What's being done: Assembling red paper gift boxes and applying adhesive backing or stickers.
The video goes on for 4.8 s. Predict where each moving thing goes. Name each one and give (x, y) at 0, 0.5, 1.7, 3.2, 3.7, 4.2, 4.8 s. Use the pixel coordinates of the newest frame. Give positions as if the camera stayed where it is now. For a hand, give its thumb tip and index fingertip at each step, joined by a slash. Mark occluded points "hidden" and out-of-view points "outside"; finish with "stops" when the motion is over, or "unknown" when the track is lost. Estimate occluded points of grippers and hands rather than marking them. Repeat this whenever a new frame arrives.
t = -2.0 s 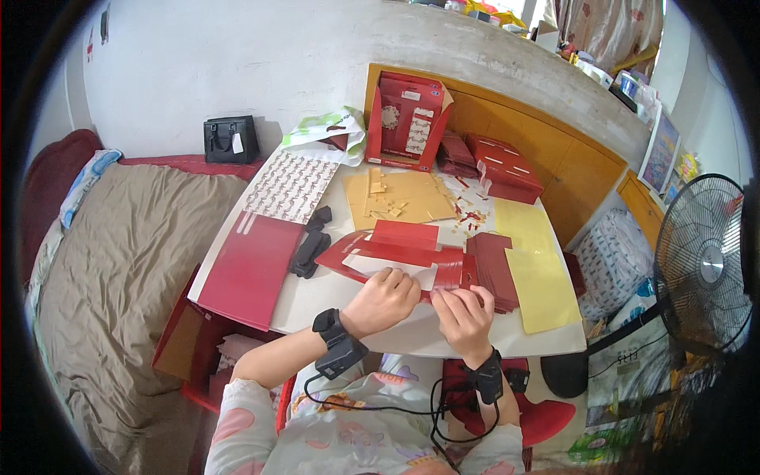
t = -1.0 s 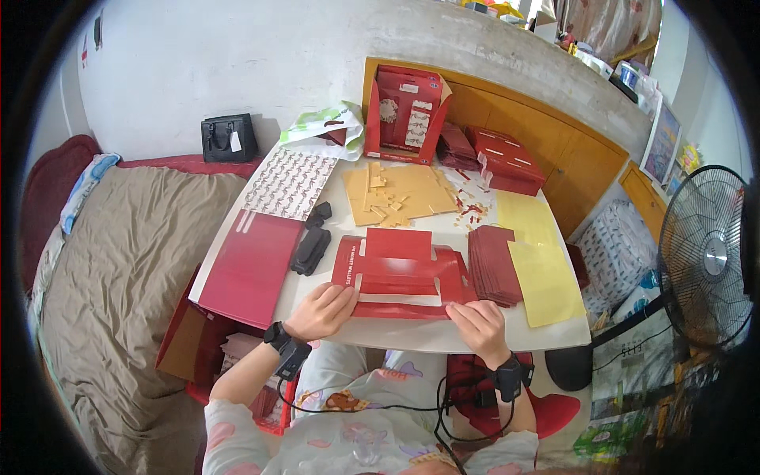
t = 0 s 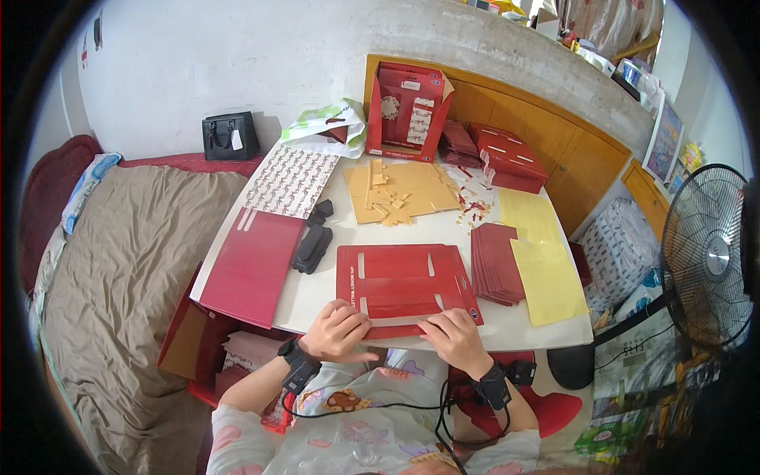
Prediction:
left hand: (368, 336)/(368, 323) (402, 311)/(397, 269) (407, 311)/(404, 275) (371, 296)/(375, 272) (385, 314)/(385, 273) (380, 285)/(384, 277) (381, 296)/(386, 270)
right hand: (426, 335)/(424, 323) (454, 293)/(462, 272) (430, 287)/(426, 276) (413, 300)/(412, 293) (407, 297)/(404, 286) (401, 280)/(404, 276) (402, 282)/(408, 277)

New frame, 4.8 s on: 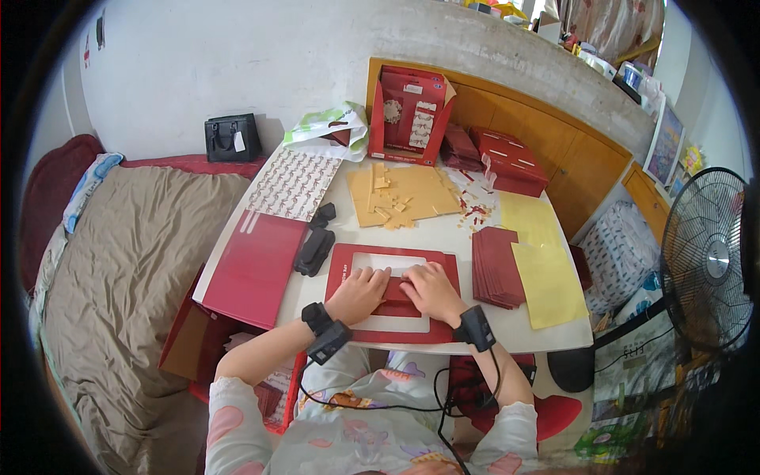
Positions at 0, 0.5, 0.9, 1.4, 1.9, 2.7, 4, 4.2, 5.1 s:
red cardboard gift box with window cutouts: (392, 292) (393, 292) (410, 269) (429, 241) (424, 255) (418, 266) (412, 338) (406, 342) (404, 358)
left hand: (384, 299)/(389, 273) (382, 298)/(383, 266) (323, 224)/(325, 198) (371, 210)/(357, 172) (363, 217)/(361, 187) (353, 222)/(363, 210) (396, 273)/(407, 271) (394, 276)/(409, 275) (390, 301)/(390, 307)
right hand: (404, 285)/(410, 280) (399, 301)/(393, 275) (432, 276)/(424, 252) (509, 233)/(502, 213) (497, 243)/(515, 219) (499, 250)/(500, 246) (438, 287)/(440, 279) (435, 293)/(437, 286) (426, 311)/(433, 326)

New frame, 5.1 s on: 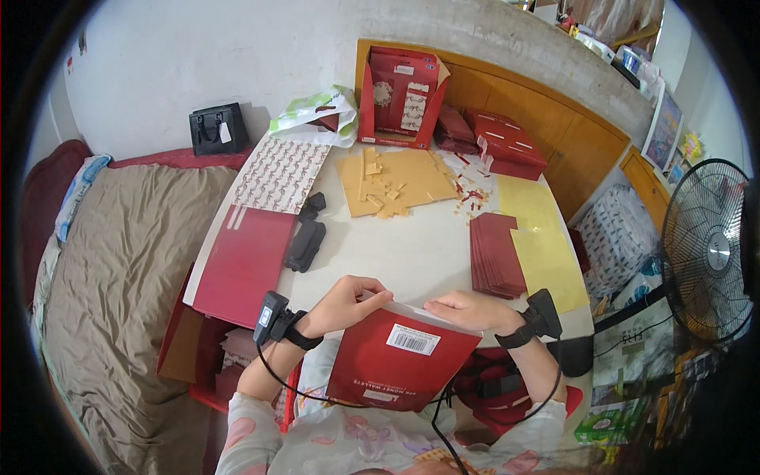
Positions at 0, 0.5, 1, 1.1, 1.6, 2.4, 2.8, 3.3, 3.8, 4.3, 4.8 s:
left hand: (386, 297)/(385, 303) (386, 307)/(386, 310) (387, 309)/(386, 313) (381, 306)/(379, 311) (372, 301)/(372, 308) (377, 311)/(377, 316) (374, 309)/(374, 316) (353, 306)/(361, 312) (366, 319)/(367, 307) (362, 307)/(361, 298) (368, 308)/(368, 307)
right hand: (424, 306)/(432, 321) (422, 321)/(424, 324) (409, 318)/(420, 324) (420, 321)/(427, 327) (451, 324)/(439, 340) (436, 332)/(435, 339) (436, 334)/(435, 338) (450, 332)/(447, 337) (456, 312)/(465, 323) (455, 300)/(455, 305) (402, 321)/(408, 311)

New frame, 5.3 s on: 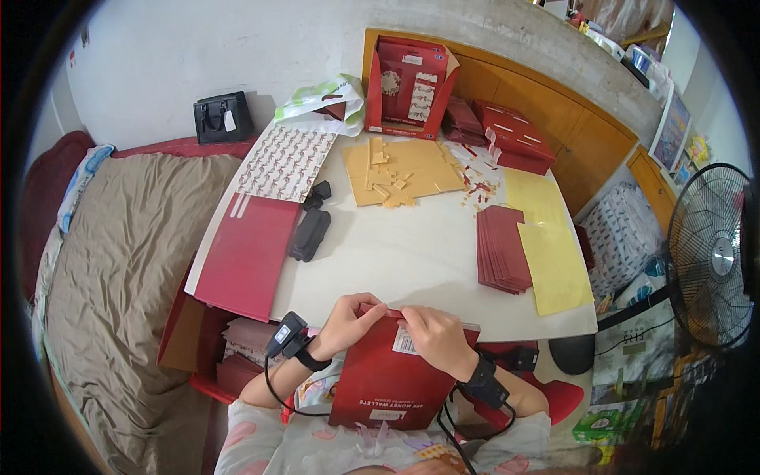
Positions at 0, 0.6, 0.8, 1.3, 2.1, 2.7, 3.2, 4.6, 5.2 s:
left hand: (380, 305)/(381, 311) (383, 308)/(388, 313) (379, 306)/(383, 315) (379, 311)/(383, 318) (363, 303)/(385, 321) (366, 309)/(383, 319) (370, 320)/(382, 318) (357, 327)/(370, 328) (355, 340)/(368, 336)
right hand: (401, 322)/(408, 313) (423, 320)/(425, 317) (423, 323)/(424, 320) (412, 321)/(415, 315) (397, 319)/(397, 314) (391, 334)/(391, 318) (390, 331)/(386, 318) (450, 342)/(453, 331) (461, 343)/(453, 339)

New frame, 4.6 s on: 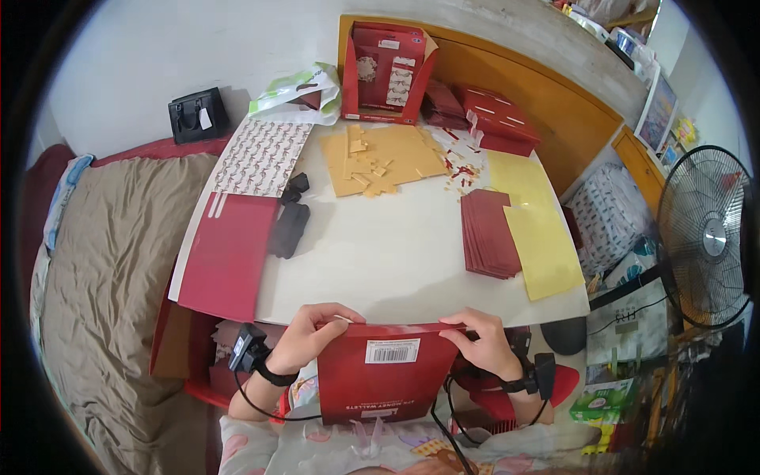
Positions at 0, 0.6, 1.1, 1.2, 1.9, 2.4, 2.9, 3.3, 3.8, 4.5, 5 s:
left hand: (345, 324)/(359, 324) (344, 338)/(357, 332) (341, 344)/(355, 341) (343, 341)/(356, 338) (359, 342)/(363, 342) (363, 347)/(368, 344) (349, 321)/(350, 312) (331, 324)/(336, 315) (324, 312)/(333, 318) (304, 324)/(302, 320) (305, 319)/(311, 316)
right hand: (442, 334)/(445, 323) (454, 334)/(446, 330) (445, 341)/(433, 345) (444, 340)/(433, 343) (451, 343)/(439, 345) (433, 350)/(426, 350) (444, 329)/(434, 321) (449, 328)/(439, 321) (468, 322)/(462, 310) (462, 334)/(465, 323) (455, 331)/(461, 320)

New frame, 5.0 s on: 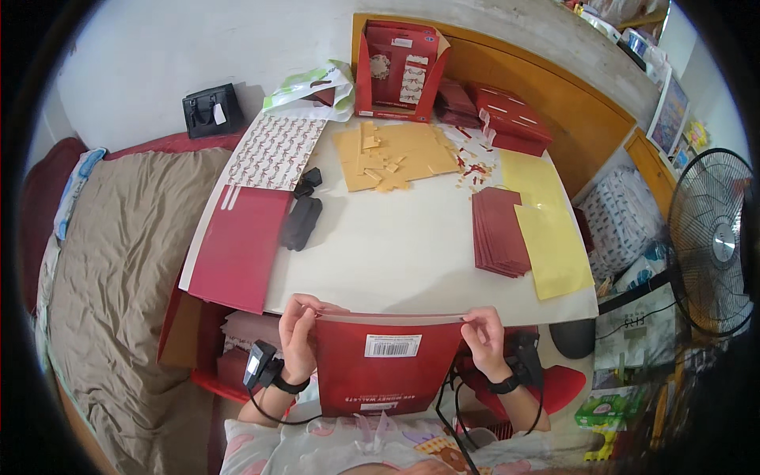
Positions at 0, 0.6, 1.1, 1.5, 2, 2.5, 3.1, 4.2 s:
red cardboard gift box with window cutouts: (386, 362) (385, 359) (386, 363) (386, 367) (387, 367) (386, 371) (389, 371) (403, 253)
left hand: (313, 310)/(318, 308) (320, 301)/(332, 305) (334, 311)/(341, 311) (332, 314)/(338, 318) (334, 316)/(342, 317) (343, 331)/(341, 328) (341, 343)/(329, 342) (374, 309)/(383, 294)
right hand: (462, 327)/(468, 317) (474, 308)/(459, 303) (455, 319)/(446, 313) (456, 324)/(449, 324) (454, 327)/(445, 320) (445, 340)/(446, 329) (460, 341)/(459, 337) (425, 310)/(418, 296)

